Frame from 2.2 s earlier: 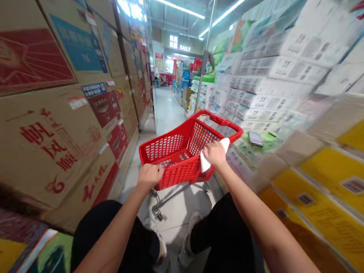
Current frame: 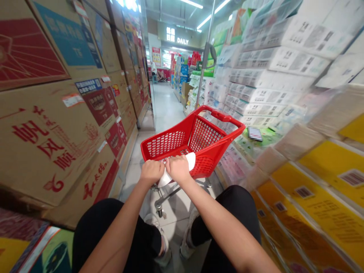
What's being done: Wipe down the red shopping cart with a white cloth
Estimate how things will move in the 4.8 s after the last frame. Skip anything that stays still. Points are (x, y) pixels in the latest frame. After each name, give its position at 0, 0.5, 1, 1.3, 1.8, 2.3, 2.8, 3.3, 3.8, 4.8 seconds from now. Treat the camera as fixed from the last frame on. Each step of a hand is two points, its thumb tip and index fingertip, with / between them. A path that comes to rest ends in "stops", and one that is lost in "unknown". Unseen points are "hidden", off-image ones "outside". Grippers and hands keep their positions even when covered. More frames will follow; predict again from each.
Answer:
white cloth: (177, 168) (218, 150) (190, 165) (218, 152) (184, 163) (196, 159) (209, 154) (181, 164) (215, 152) (191, 159)
left hand: (162, 161)/(158, 167) (162, 161)/(157, 167) (160, 162)/(156, 168) (160, 161)/(156, 167) (163, 163)/(160, 167) (165, 159)/(161, 166) (162, 159)/(158, 166) (164, 161)/(164, 161) (162, 159)/(158, 167) (161, 159)/(157, 165)
right hand: (166, 160)/(169, 165) (208, 142)/(209, 146) (179, 159)/(183, 161) (208, 145)/(210, 148) (175, 159)/(179, 160) (187, 154)/(188, 156) (199, 148)/(202, 150) (168, 164)/(172, 162) (205, 145)/(207, 148) (179, 153)/(183, 156)

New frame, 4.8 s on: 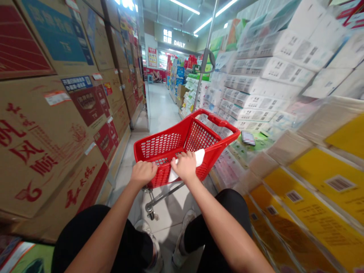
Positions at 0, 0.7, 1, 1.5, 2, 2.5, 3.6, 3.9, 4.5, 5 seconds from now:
red shopping cart: (183, 151) (183, 150) (186, 150) (185, 150) (186, 150) (185, 151) (187, 150) (183, 151) (177, 152) (165, 149)
white cloth: (186, 164) (205, 155) (178, 167) (212, 154) (175, 169) (197, 160) (175, 167) (178, 168) (216, 148) (197, 156)
left hand: (154, 163)/(150, 169) (155, 163)/(154, 168) (155, 164)/(153, 167) (156, 163)/(154, 167) (154, 165)/(152, 168) (156, 163)/(152, 170) (153, 163)/(150, 169) (151, 164)/(146, 172) (140, 156)/(137, 163) (178, 154)/(180, 148)
right hand: (174, 157)/(178, 160) (194, 148)/(196, 152) (161, 164)/(164, 166) (202, 149)/(203, 151) (163, 165)/(167, 167) (187, 152)/(188, 156) (163, 163)/(165, 164) (169, 165)/(174, 163) (212, 143)/(214, 143) (187, 153)/(191, 152)

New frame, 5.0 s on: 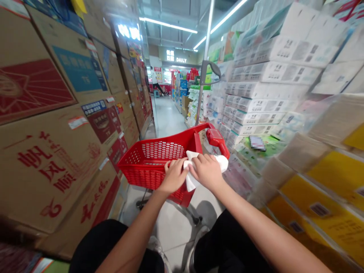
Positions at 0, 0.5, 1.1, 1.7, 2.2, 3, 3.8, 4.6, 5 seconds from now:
red shopping cart: (169, 162) (165, 163) (167, 164) (176, 159) (174, 162) (171, 160) (177, 158) (174, 157) (177, 156)
white cloth: (202, 167) (196, 172) (186, 184) (172, 175) (188, 174) (197, 157) (191, 159) (202, 152) (183, 159)
left hand: (183, 166)/(185, 160) (166, 166)/(169, 170) (153, 163)/(151, 170) (164, 158)/(160, 143) (172, 167)/(174, 166) (164, 164)/(159, 172) (165, 160)/(161, 166) (162, 158)/(158, 164) (166, 158)/(168, 161)
right hand: (191, 165)/(195, 163) (196, 168)/(199, 166) (191, 181)/(188, 173) (174, 174)/(176, 163) (189, 167)/(181, 159) (192, 158)/(187, 149) (186, 155)/(184, 151) (200, 142)/(198, 140) (178, 163)/(175, 152)

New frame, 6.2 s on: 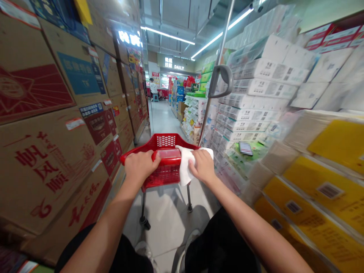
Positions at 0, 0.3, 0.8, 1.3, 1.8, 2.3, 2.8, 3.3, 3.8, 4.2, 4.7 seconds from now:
white cloth: (191, 162) (193, 163) (188, 161) (183, 160) (194, 162) (193, 162) (186, 163) (178, 163) (180, 162) (183, 161) (192, 161)
left hand: (158, 155)/(149, 158) (159, 154)/(151, 158) (162, 154)/(154, 158) (164, 153)/(156, 158) (165, 155)/(159, 158) (163, 155)/(158, 159) (165, 155)/(161, 160) (163, 156)/(160, 160) stops
right hand: (191, 160)/(191, 155) (195, 152)/(196, 157) (189, 151)/(191, 153) (170, 155)/(171, 149) (188, 162)/(190, 152) (188, 153)/(190, 153) (177, 153)/(180, 150) (169, 160)/(166, 151) (171, 162)/(170, 151) (173, 157)/(175, 149) (188, 152)/(189, 148)

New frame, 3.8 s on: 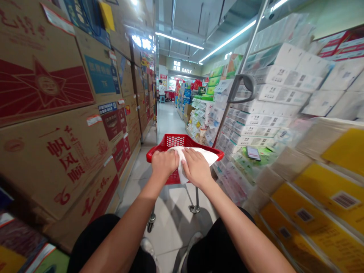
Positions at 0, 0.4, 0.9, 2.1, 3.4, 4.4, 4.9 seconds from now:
white cloth: (191, 161) (193, 160) (201, 161) (201, 160) (190, 159) (194, 158) (198, 155)
right hand: (183, 160)/(182, 150) (184, 156)/(186, 148) (198, 152)/(199, 148) (198, 148)/(198, 151) (185, 147)/(187, 146) (190, 154)/(191, 147) (196, 156)/(198, 147)

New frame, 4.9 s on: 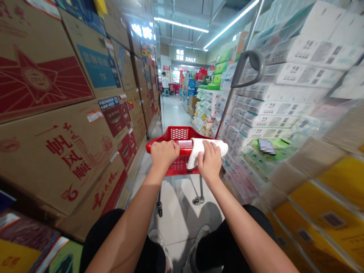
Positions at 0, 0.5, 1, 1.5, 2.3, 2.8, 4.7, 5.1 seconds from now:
red shopping cart: (184, 151) (184, 151) (186, 152) (185, 153) (184, 153) (186, 153) (177, 160) (174, 159)
white cloth: (205, 150) (199, 152) (192, 156) (211, 154) (215, 157) (214, 157) (205, 158) (190, 166)
left hand: (174, 144)/(171, 147) (175, 144)/(171, 147) (179, 146)/(174, 149) (177, 146)/(173, 150) (173, 145)/(169, 149) (172, 147)/(169, 150) (182, 143)/(181, 138) (184, 139)/(185, 136)
right hand: (202, 151)/(204, 141) (191, 143)/(192, 140) (184, 143)/(180, 144) (211, 144)/(211, 146) (219, 145)/(214, 146) (218, 146)/(215, 151) (215, 138)/(198, 143) (183, 175)/(196, 149)

